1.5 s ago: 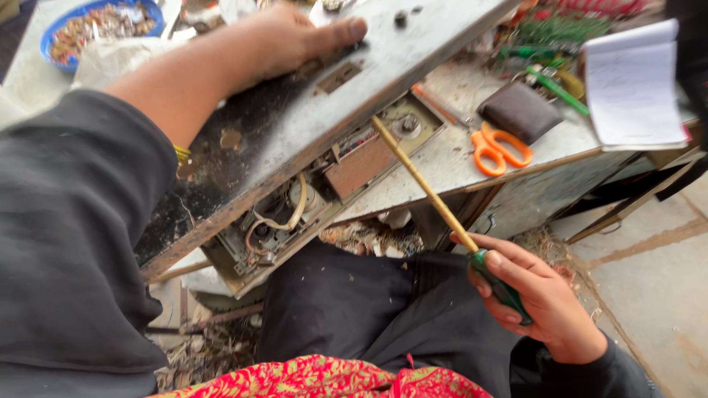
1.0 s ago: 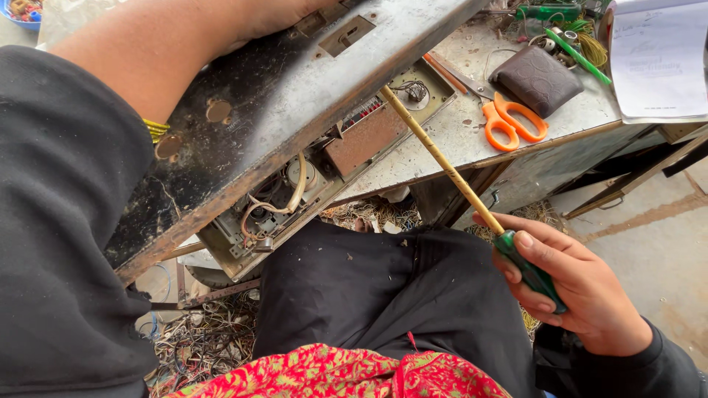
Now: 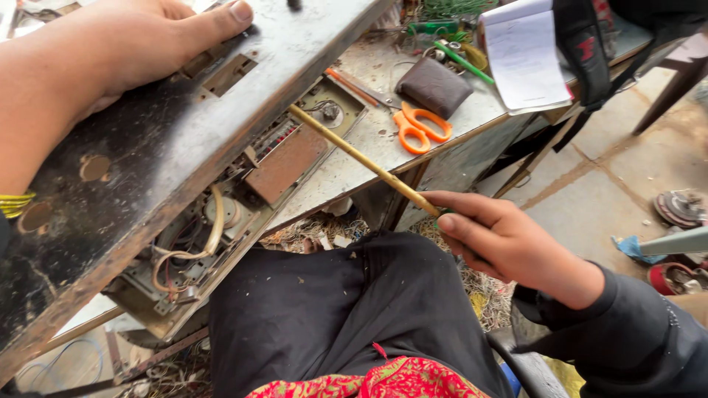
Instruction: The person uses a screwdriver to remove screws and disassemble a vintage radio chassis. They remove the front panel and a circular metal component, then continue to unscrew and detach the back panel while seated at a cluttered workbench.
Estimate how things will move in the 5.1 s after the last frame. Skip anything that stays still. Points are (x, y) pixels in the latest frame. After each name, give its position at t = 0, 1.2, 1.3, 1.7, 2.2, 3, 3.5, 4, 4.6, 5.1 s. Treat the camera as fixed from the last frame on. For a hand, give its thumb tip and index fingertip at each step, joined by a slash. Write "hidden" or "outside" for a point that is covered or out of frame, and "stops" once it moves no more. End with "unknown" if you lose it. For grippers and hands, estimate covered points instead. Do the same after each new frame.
green-handled screwdriver with yellow shaft: (396, 182) (485, 175) (480, 143) (415, 7) (414, 13) (414, 21) (382, 23) outside (352, 44) (358, 31)
metal radio chassis with grey panel: (188, 166) (186, 164) (184, 162) (203, 148) (218, 122) (217, 126) (198, 122) stops
left hand: (244, 17)/(207, 73) (228, 10)/(192, 52) (227, 10)/(193, 55) (218, 26)/(186, 74) (209, 30)/(198, 84) (205, 34)/(204, 88) (173, 40)/(181, 85) (172, 39)/(180, 85) stops
right hand: (443, 220)/(423, 193) (501, 234)/(497, 200) (496, 194)/(491, 165) (397, 46)/(407, 33) (348, 55)/(349, 43) (404, 32)/(416, 28) (378, 34)/(387, 26) (376, 24)/(391, 3) (344, 60)/(357, 12) (351, 52)/(367, 11)

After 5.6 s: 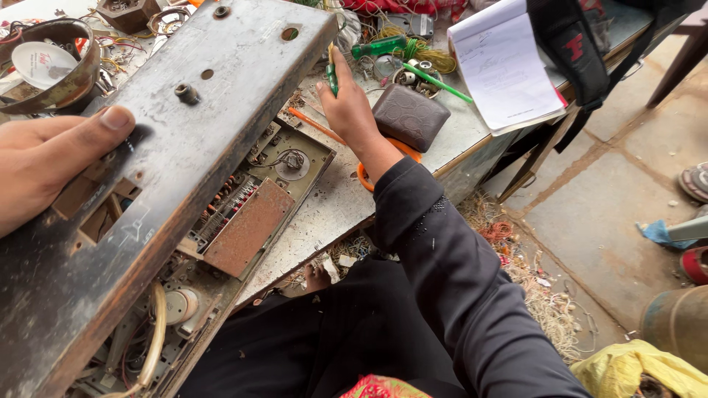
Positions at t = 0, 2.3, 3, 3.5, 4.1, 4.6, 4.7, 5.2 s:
green-handled screwdriver with yellow shaft: (332, 69) outside outside outside outside (428, 328) (436, 318) (478, 292)
metal radio chassis with grey panel: (160, 205) (111, 316) stops
left hand: (120, 121)/(135, 169) outside outside outside outside outside outside outside
right hand: (319, 85)/(338, 47) outside outside outside/(373, 382) outside/(410, 380) (511, 376)/(490, 338) (520, 369)/(501, 334) (526, 360)/(510, 322)

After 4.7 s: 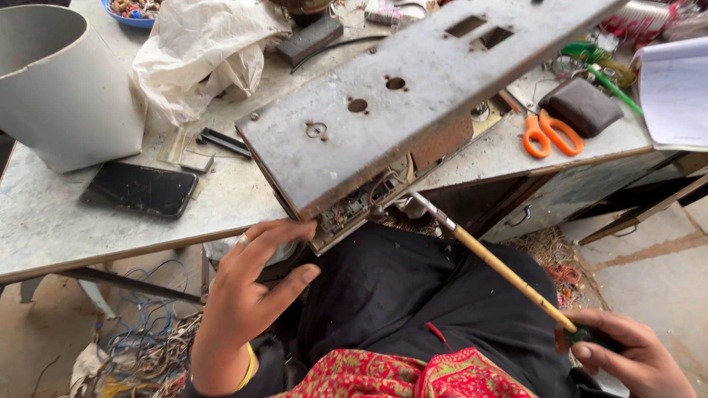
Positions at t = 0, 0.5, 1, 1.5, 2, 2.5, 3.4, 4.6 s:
green-handled screwdriver with yellow shaft: (518, 282) (594, 260) (552, 175) (596, 214) (570, 178) (523, 131) (559, 115) (559, 115)
metal radio chassis with grey panel: (404, 105) (404, 105) (404, 105) (404, 105) (404, 105) (419, 113) (454, 101) (396, 113)
left hand: (313, 270)/(303, 230) (350, 273)/(337, 230) (317, 265)/(286, 223) (330, 243)/(291, 201) (353, 241)/(309, 203) (344, 262)/(307, 222) (348, 215)/(303, 143) (310, 150)/(273, 91)
right hand: (581, 350)/(569, 319) (608, 331)/(600, 299) (572, 275)/(567, 254) (564, 283)/(568, 252) (563, 239)/(577, 208) (527, 138)/(533, 120) (493, 125)/(490, 119) (489, 128)/(486, 124)

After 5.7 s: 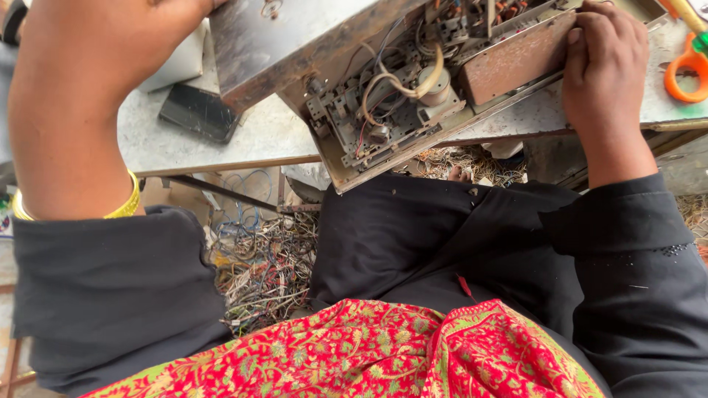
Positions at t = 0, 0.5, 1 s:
metal radio chassis with grey panel: (431, 50) (433, 38) (431, 31)

